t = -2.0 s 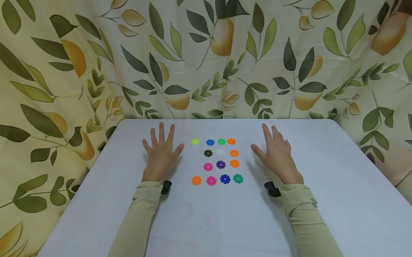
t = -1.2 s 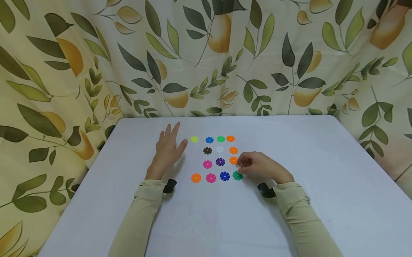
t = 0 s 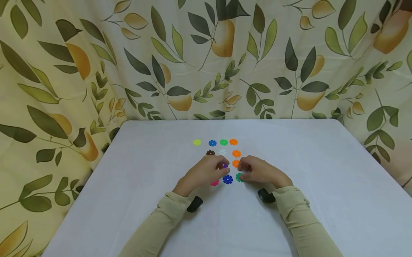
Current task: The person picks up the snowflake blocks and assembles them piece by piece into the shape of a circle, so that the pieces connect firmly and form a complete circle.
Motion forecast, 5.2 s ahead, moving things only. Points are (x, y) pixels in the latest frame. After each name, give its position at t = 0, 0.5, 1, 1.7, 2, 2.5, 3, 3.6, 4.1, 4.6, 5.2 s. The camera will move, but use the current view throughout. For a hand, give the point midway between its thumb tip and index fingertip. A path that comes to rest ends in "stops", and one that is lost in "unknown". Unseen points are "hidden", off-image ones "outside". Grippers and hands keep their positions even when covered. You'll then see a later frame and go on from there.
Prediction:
teal green snowflake block: (239, 178) (240, 176) (240, 176) (242, 165) (243, 158) (244, 152) (240, 150) (234, 153) (232, 155) (230, 154) (229, 154)
dark blue snowflake block: (227, 179) (228, 177) (228, 175) (219, 157) (220, 157) (219, 154) (220, 155) stops
left hand: (236, 168) (237, 179) (235, 177) (229, 159) (229, 160) (225, 155) (226, 157) stops
right hand: (245, 175) (246, 174) (246, 177) (248, 161) (249, 155) (250, 150) (248, 148) (242, 150) (241, 152) stops

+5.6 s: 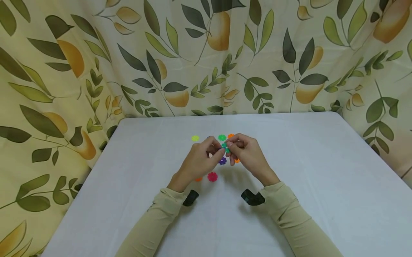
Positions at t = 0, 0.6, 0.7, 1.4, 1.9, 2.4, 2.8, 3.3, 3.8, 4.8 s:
teal green snowflake block: (226, 148) (222, 151) (221, 149) (218, 145) (218, 145) (218, 146) (217, 146) (215, 145) (215, 146) (218, 149)
dark blue snowflake block: (219, 152) (216, 154) (214, 153) (212, 151) (211, 152) (212, 152) (212, 152) (211, 151) (211, 152) (212, 155)
pink snowflake block: (212, 177) (212, 177) (212, 177) (212, 177) (212, 177) (212, 179) (215, 176) (221, 163) (228, 149) (226, 147)
left hand: (229, 151) (227, 149) (225, 148) (221, 144) (222, 144) (221, 145) (221, 145) (220, 145) (220, 147) (222, 148)
right hand: (233, 144) (231, 145) (232, 144) (220, 170) (220, 175) (220, 178) (223, 176) (229, 161) (236, 150) (233, 148)

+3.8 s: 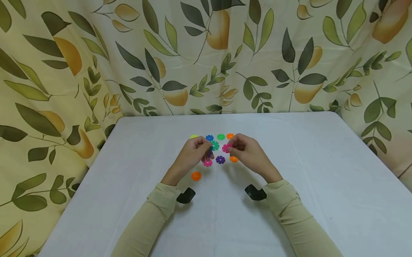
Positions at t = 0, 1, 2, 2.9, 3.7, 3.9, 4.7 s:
teal green snowflake block: (214, 146) (216, 148) (217, 149) (212, 147) (202, 140) stops
dark blue snowflake block: (210, 152) (211, 155) (210, 154) (206, 152) (199, 145) (199, 146) (203, 148)
pink snowflake block: (227, 148) (225, 146) (223, 149) (218, 144) (207, 134) stops
orange snowflake block: (196, 176) (196, 176) (196, 176) (196, 176) (196, 176) (195, 175) (205, 173)
left hand: (218, 146) (221, 148) (222, 149) (219, 145) (208, 136) stops
right hand: (235, 149) (232, 147) (230, 150) (228, 145) (202, 174) (201, 177) (212, 172)

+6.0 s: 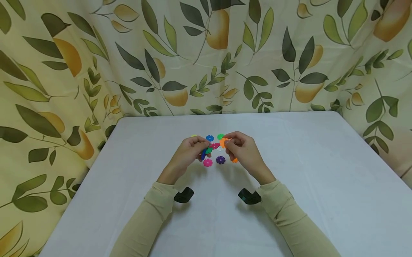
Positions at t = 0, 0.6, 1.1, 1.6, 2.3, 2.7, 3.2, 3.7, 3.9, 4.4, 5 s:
teal green snowflake block: (209, 151) (208, 151) (209, 154) (208, 152) (205, 154) (204, 156) (204, 157) (202, 161) stops
dark blue snowflake block: (203, 155) (203, 156) (204, 159) (204, 161) (201, 160) (199, 162) (200, 164) (201, 169) (202, 169) stops
pink snowflake block: (215, 146) (215, 146) (216, 147) (216, 148) hidden hidden hidden (209, 155) stops
orange snowflake block: (224, 143) (222, 145) (221, 146) (219, 146) (219, 145) (215, 145) stops
orange snowflake block: (235, 160) (235, 160) (235, 160) (235, 160) (235, 160) (235, 160) (235, 160) (232, 158) (232, 158) (232, 157) (226, 149)
right hand: (232, 140) (230, 142) (229, 142) (228, 143) (230, 140) (236, 143) (240, 151) (241, 156) (241, 157) (241, 155) (235, 150)

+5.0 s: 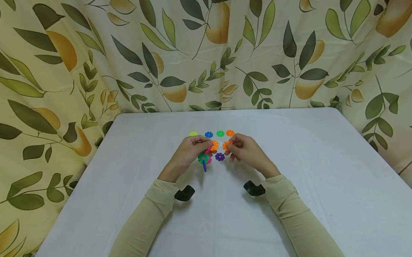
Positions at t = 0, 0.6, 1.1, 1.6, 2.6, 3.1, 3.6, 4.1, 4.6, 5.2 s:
orange snowflake block: (227, 146) (222, 142) (221, 144) (220, 143) (218, 142) (218, 144) (216, 143) (214, 142) (215, 142) (217, 144)
purple snowflake block: (220, 156) (220, 156) (220, 156) (220, 156) (220, 156) (219, 157) (222, 157) (224, 153) (225, 142) (224, 143)
right hand: (235, 147) (229, 145) (227, 147) (226, 146) (227, 153) (227, 158) (230, 157) (232, 151) (235, 139) (232, 140)

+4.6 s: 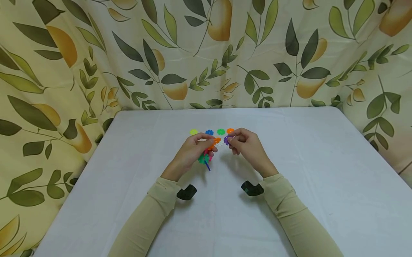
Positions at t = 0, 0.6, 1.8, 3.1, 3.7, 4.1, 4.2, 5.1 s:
teal green snowflake block: (203, 158) (204, 161) (204, 161) (206, 163) (200, 172) (196, 177) (194, 178) (190, 187)
dark blue snowflake block: (208, 166) (207, 168) (207, 168) (210, 171) (204, 179) (201, 183) (200, 184) (197, 191)
pink snowflake block: (206, 152) (206, 154) hidden (207, 156) (200, 164) (196, 169) (194, 170) (188, 178)
orange snowflake block: (210, 148) (211, 149) (213, 151) (210, 149) (203, 159) (198, 163) (196, 164) (188, 172)
orange snowflake block: (216, 141) (218, 143) (218, 144) (216, 145) (209, 154) (204, 156) (201, 157) (192, 165)
purple snowflake block: (227, 141) (225, 141) (224, 143) (222, 143) (216, 150) (211, 151) (208, 152) (197, 159)
left hand: (222, 140) (223, 141) (225, 143) (222, 142) (221, 148) (215, 151) (213, 151) (202, 158)
right hand: (236, 138) (233, 138) (232, 140) (230, 139) (223, 146) (222, 148) (222, 147) (213, 155)

